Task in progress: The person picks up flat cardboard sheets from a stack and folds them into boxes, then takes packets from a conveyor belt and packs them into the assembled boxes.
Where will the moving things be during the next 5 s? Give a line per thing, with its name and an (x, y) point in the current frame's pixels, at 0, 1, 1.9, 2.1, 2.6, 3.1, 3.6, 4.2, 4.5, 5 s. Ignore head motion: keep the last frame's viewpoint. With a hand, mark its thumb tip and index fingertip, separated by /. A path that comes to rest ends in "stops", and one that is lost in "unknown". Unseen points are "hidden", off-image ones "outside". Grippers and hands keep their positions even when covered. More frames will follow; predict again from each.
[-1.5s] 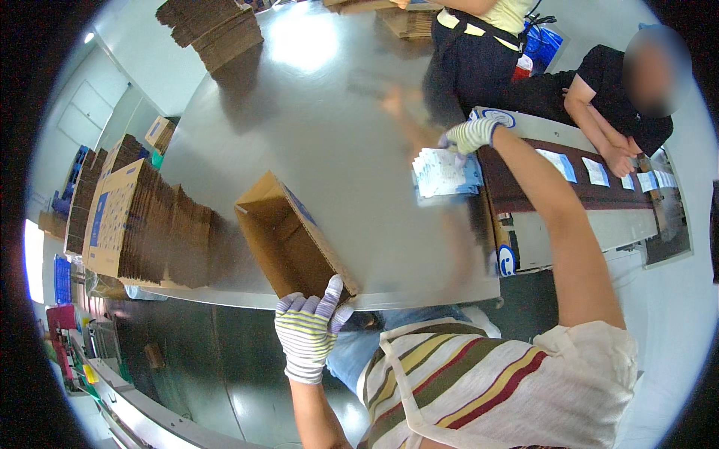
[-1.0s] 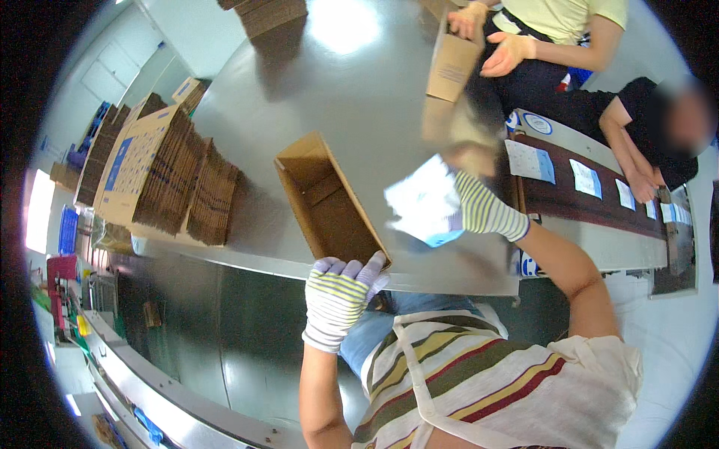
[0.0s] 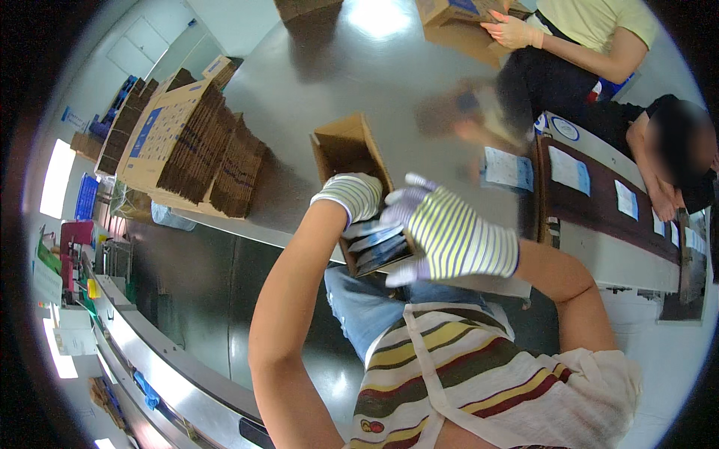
brown cardboard box with blue label: (362, 193) (369, 182) (356, 182) (350, 187) (343, 191) (348, 194) (346, 195) (363, 194) (354, 196) (350, 195)
bunch of white and blue packets: (508, 169) (508, 169) (495, 180) (465, 218) (341, 173) (359, 201) (350, 210) (364, 217) (361, 219) (367, 218)
bunch of white and blue packets: hidden hidden hidden hidden (509, 167) (509, 167) (509, 167) (509, 167) (509, 167) (468, 207)
left hand: (367, 206)/(364, 203) (387, 236)/(375, 220) (392, 233)/(379, 220) (396, 232)/(381, 221) (392, 233)/(378, 224) (344, 167)/(344, 152) (361, 181)/(349, 166) (369, 215)/(358, 186) (366, 218)/(357, 187) (370, 213)/(356, 189)
right hand: (393, 276)/(384, 218) (527, 146)/(529, 137) (495, 190)/(493, 164) (475, 229)/(468, 188) (347, 199)/(335, 167) (367, 215)/(360, 158) (368, 286)/(359, 267) (463, 173)/(462, 156) (526, 141)/(518, 129) (477, 225)/(476, 191)

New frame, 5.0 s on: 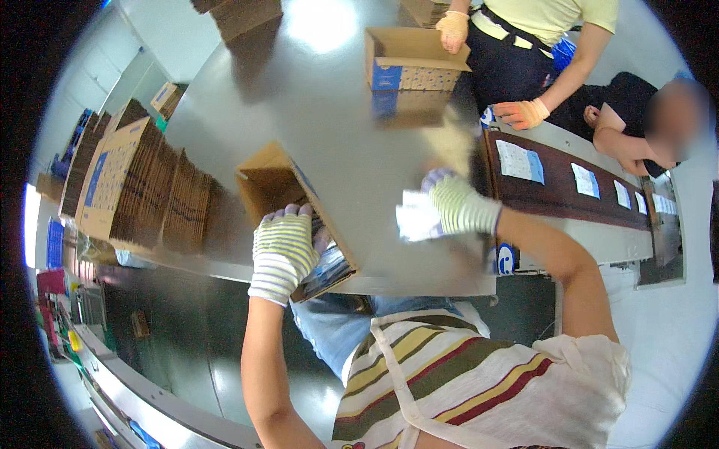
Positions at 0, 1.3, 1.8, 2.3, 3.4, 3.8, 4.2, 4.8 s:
brown cardboard box with blue label: (295, 221) (286, 211) (307, 19) outside stops
brown cardboard box with blue label: (110, 177) (110, 177) (110, 177) (110, 177) (106, 186) (109, 185) (122, 153) (315, 254)
bunch of white and blue packets: (421, 214) (290, 185) (311, 20) hidden hidden hidden hidden hidden
left hand: (321, 235)/(303, 212) (337, 231)/(324, 208) (296, 251)/(296, 220) (282, 274)/(282, 253) (147, 167)/(138, 129) (147, 146)/(152, 123) (103, 255)/(84, 237) (223, 283)/(212, 272)
right hand: (434, 230)/(429, 196) (352, 292)/(321, 260) (286, 67)/(282, 44) outside (342, 254)/(333, 232) (349, 258)/(341, 231) (345, 240)/(344, 213) (392, 169)/(389, 151)

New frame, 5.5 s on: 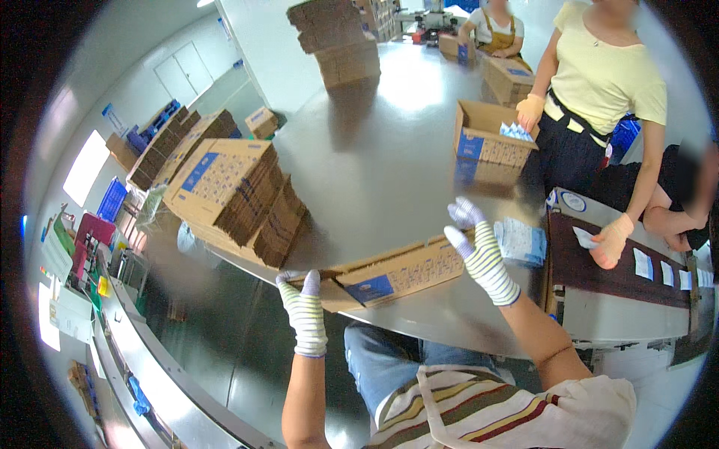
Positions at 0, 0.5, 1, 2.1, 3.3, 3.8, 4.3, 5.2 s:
brown cardboard box with blue label: (382, 276) (398, 270) (398, 269) (396, 263) (389, 267) (401, 259) (401, 251) (397, 252)
left hand: (314, 272)/(300, 270) (333, 301)/(320, 275) (349, 270)/(321, 250) (409, 276)/(391, 254) (386, 317)/(395, 307) (373, 334)/(372, 304) (414, 327)/(391, 317) (407, 317)/(382, 312)
right hand: (447, 232)/(459, 203) (453, 234)/(454, 217) (425, 277)/(446, 258) (417, 255)/(420, 245) (376, 300)/(368, 277) (382, 282)/(396, 272) (403, 256)/(396, 232) (396, 258)/(399, 226)

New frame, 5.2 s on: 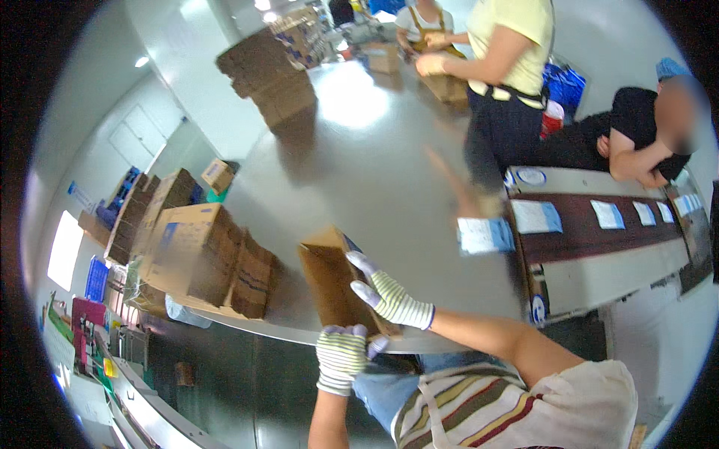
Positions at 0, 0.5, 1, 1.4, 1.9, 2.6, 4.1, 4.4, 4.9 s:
bunch of white and blue packets: (484, 235) (484, 235) (484, 235) (484, 235) (466, 253) (329, 296) hidden hidden hidden
bunch of white and blue packets: hidden hidden hidden hidden hidden (483, 232) (483, 232) (483, 232) (476, 246)
left hand: (385, 337)/(360, 339) (386, 337)/(361, 338) (384, 338)/(362, 338) (387, 338)/(362, 338) (386, 339)/(363, 339) (384, 336)/(391, 316) (390, 310)/(376, 304) stops
right hand: (356, 286)/(352, 254) (420, 316)/(415, 303) (458, 246)/(455, 235) (500, 196)/(498, 190) (482, 264)/(483, 242) (351, 305)/(335, 285) (500, 222)/(492, 206) (539, 206)/(527, 202) (489, 257)/(481, 231)

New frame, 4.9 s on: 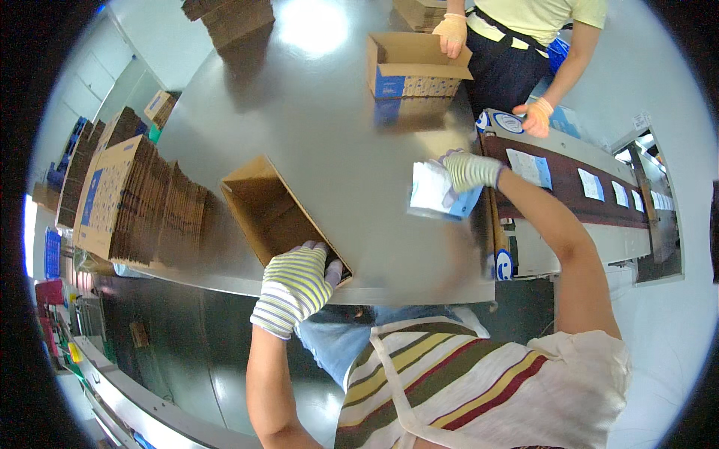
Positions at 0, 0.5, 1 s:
brown cardboard box with blue label: (284, 222) (272, 237) (299, 225)
bunch of white and blue packets: (444, 189) (276, 195) (298, 238)
left hand: (337, 263)/(322, 253) (334, 267)/(317, 262) (291, 213)/(286, 203)
right hand: (454, 202)/(446, 172) (309, 219)/(288, 158) (309, 236)/(289, 192)

